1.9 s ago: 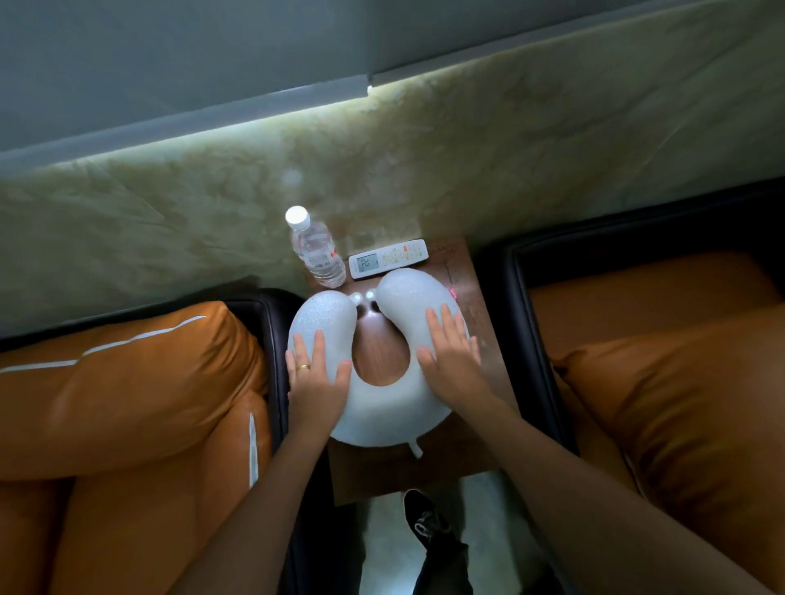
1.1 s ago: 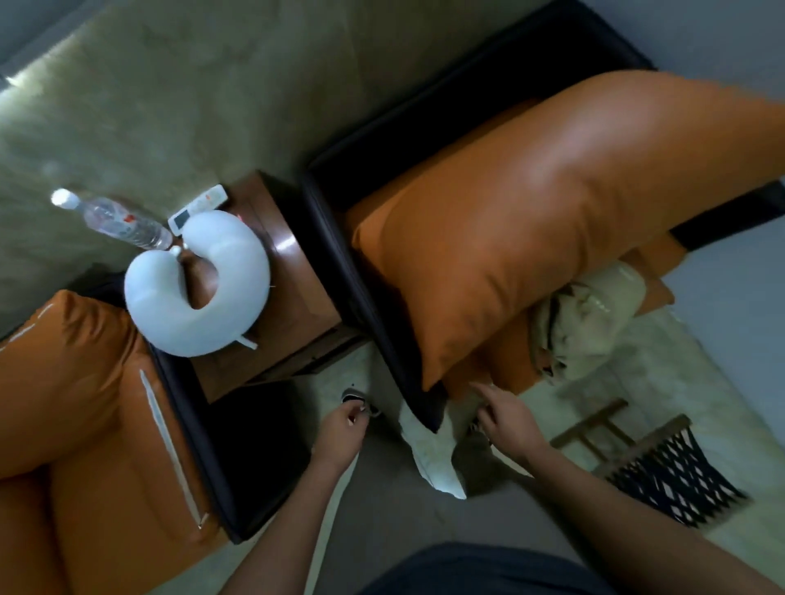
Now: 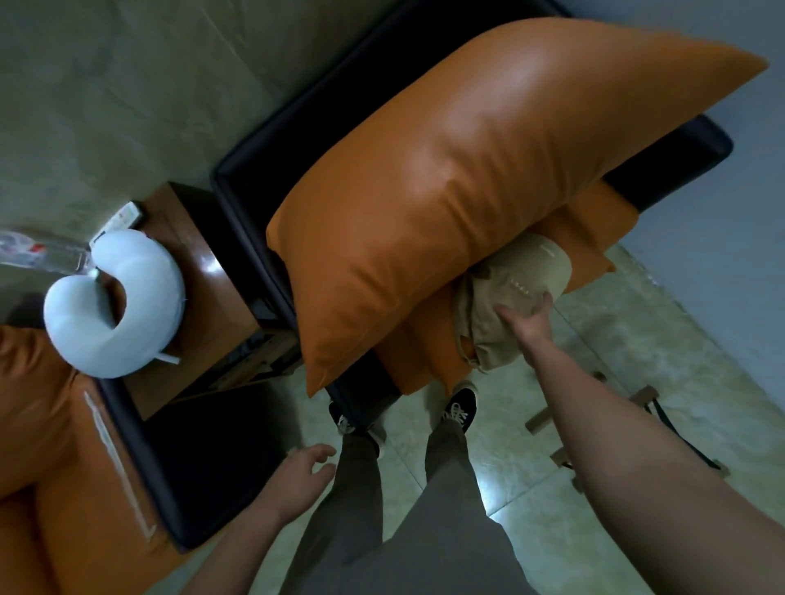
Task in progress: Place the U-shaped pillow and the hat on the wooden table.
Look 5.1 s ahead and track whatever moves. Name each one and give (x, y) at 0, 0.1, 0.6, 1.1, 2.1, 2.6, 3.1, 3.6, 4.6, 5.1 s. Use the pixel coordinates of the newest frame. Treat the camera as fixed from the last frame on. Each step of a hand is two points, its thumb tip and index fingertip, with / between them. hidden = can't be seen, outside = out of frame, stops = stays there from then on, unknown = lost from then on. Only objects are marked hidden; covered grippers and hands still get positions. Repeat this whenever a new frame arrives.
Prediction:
khaki baseball cap: (509, 294) (503, 299) (499, 307) (494, 331) (190, 390) outside outside outside outside outside
left hand: (332, 464)/(336, 447) (334, 467)/(336, 451) (340, 469)/(343, 453) (359, 451)/(363, 430) (112, 393)/(67, 350) outside outside outside outside outside
right hand: (496, 304)/(542, 291) (497, 313)/(545, 297) (502, 322)/(552, 312) (520, 354)/(566, 313) (231, 372)/(222, 278) outside/(1, 319) outside outside outside outside

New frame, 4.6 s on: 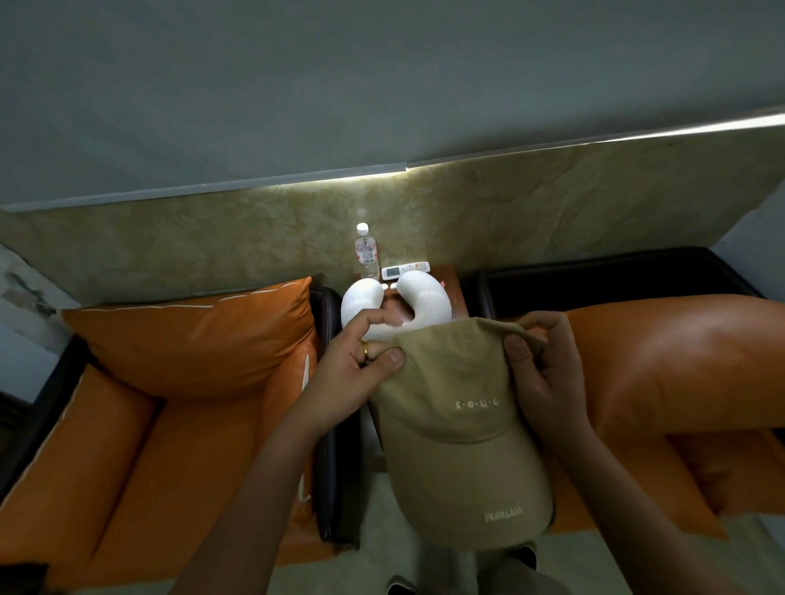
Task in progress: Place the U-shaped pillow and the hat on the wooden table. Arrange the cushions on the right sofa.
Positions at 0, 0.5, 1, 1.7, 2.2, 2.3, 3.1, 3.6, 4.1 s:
khaki baseball cap: (464, 423) (479, 408) (446, 344) (391, 292) (394, 299) (395, 301) (392, 295) stops
left hand: (403, 350)/(402, 330) (447, 343)/(445, 320) (412, 291)/(419, 289) (366, 259)/(372, 260) (372, 272)/(378, 267) (371, 276)/(376, 269) (381, 386)/(392, 385) (500, 451)/(509, 449) (714, 478)/(730, 469)
right hand: (511, 335)/(514, 327) (492, 330)/(491, 302) (463, 270)/(455, 256) (409, 258)/(404, 254) (415, 270)/(411, 266) (416, 273)/(415, 267) (459, 423)/(459, 417) (585, 545)/(578, 525) (740, 533)/(736, 515)

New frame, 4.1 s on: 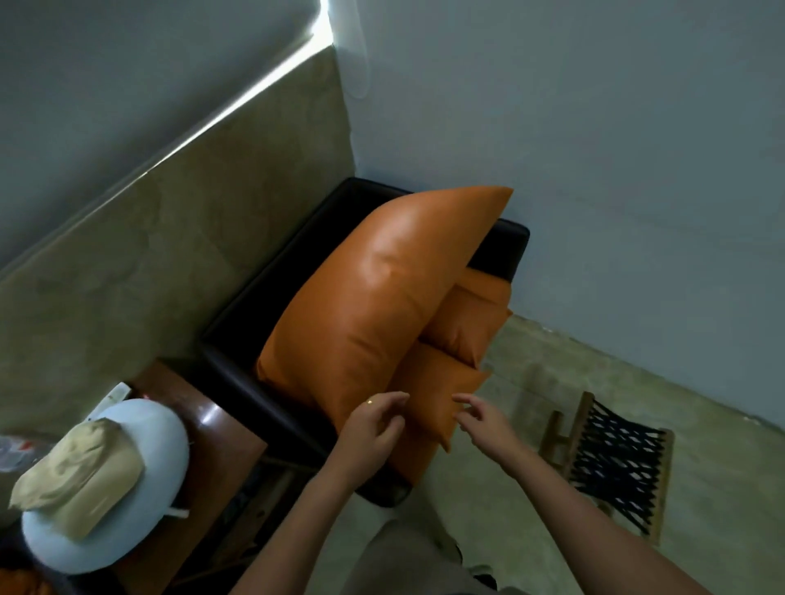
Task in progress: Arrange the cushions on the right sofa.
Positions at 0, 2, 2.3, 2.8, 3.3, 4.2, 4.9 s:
large orange leather cushion: (374, 294) (367, 301) (376, 305) (417, 294) (400, 288) (326, 271) (327, 271)
left hand: (401, 414)/(408, 392) (366, 289)/(344, 275) (364, 288)/(340, 279) (414, 305)/(383, 290) (401, 298)/(366, 289) (305, 266)/(281, 265) (305, 279)/(284, 273)
right hand: (457, 412)/(451, 398) (383, 255)/(362, 244) (379, 267)/(363, 259) (451, 275)/(434, 247) (424, 260)/(407, 237) (334, 237)/(322, 225) (325, 230)/(315, 223)

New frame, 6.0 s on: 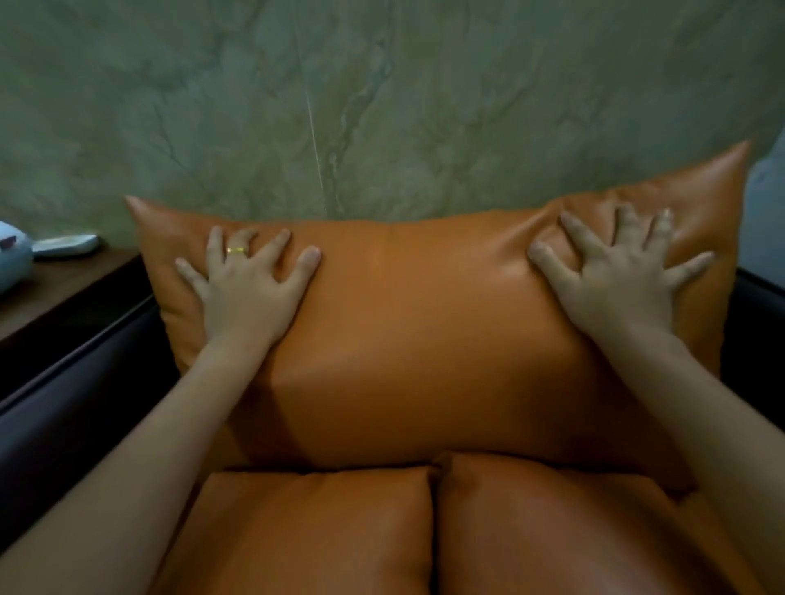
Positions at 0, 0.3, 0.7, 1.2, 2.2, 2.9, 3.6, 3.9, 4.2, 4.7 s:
left hand: (309, 245)/(283, 233) (309, 241)/(287, 236) (392, 222)/(396, 216) (227, 233)/(221, 234) (206, 334)/(189, 293) (406, 338)/(378, 272) (402, 232)/(391, 219) (271, 223)/(261, 224) (288, 318)/(222, 280) (293, 347)/(192, 330)
right hand: (537, 243)/(570, 213) (539, 235)/(571, 213) (414, 220)/(410, 219) (591, 206)/(594, 192) (773, 359)/(767, 317) (478, 339)/(488, 280) (433, 229)/(423, 214) (626, 187)/(633, 187) (615, 301)/(671, 262) (595, 334)/(670, 313)

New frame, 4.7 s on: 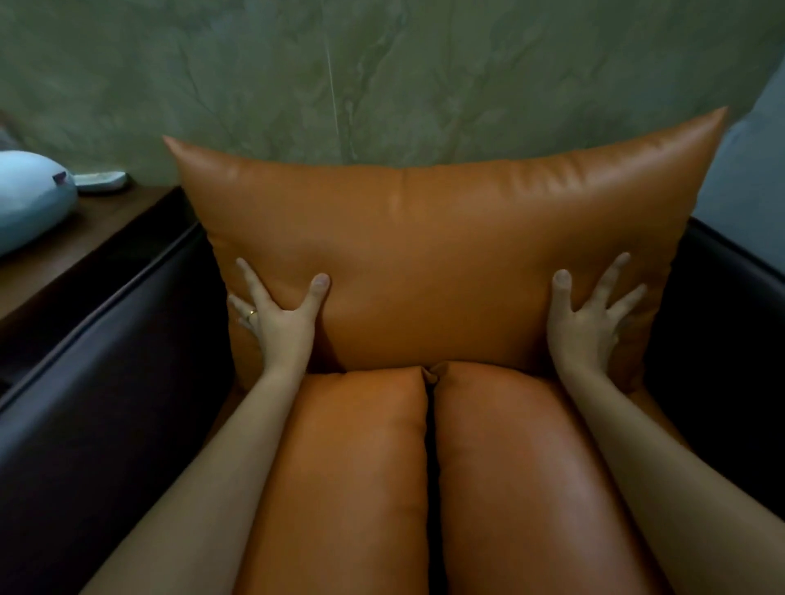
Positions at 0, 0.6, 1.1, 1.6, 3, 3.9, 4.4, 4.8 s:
large orange leather cushion: (442, 264) (436, 310) stops
small orange leather cushion: (343, 485) outside outside outside outside (147, 535) (135, 517) (135, 517)
small orange leather cushion: (534, 481) (534, 481) (534, 481) (534, 481) (534, 481) (534, 481) (534, 481) (578, 469)
left hand: (325, 275)/(240, 261) (258, 517)/(235, 441) outside outside unknown
right hand: (563, 272)/(624, 257) (459, 415)/(476, 369) outside/(372, 509) outside outside outside outside outside

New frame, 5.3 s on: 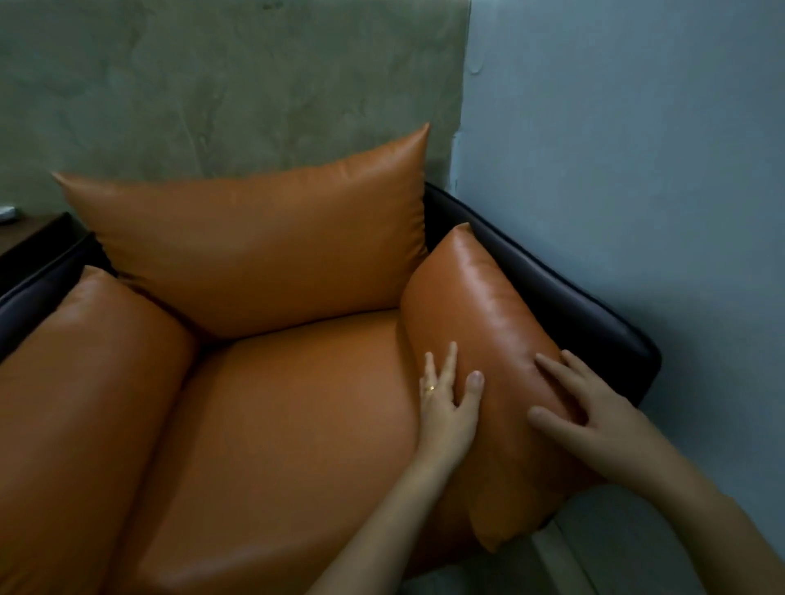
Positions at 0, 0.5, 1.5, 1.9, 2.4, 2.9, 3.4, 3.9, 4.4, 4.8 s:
small orange leather cushion: (74, 423) (74, 423) (81, 432) (73, 432) (83, 430) (83, 426) (30, 436) (65, 390) (36, 402) outside
small orange leather cushion: (497, 374) (482, 343) hidden hidden hidden hidden hidden hidden (322, 326) (322, 326)
left hand: (483, 371)/(454, 338) (515, 448)/(448, 380) outside (12, 455)/outside (39, 515)/outside (45, 514)/outside outside (54, 472)/(7, 431) (43, 480)/(1, 434) (239, 409)/(228, 369)
right hand: (518, 412)/(533, 347) (512, 391)/(530, 327) outside outside (39, 344)/(28, 334) (86, 315)/(101, 296) (30, 514)/(96, 450) (99, 475)/(131, 438) (74, 489)/(108, 439) (310, 392)/(307, 341)

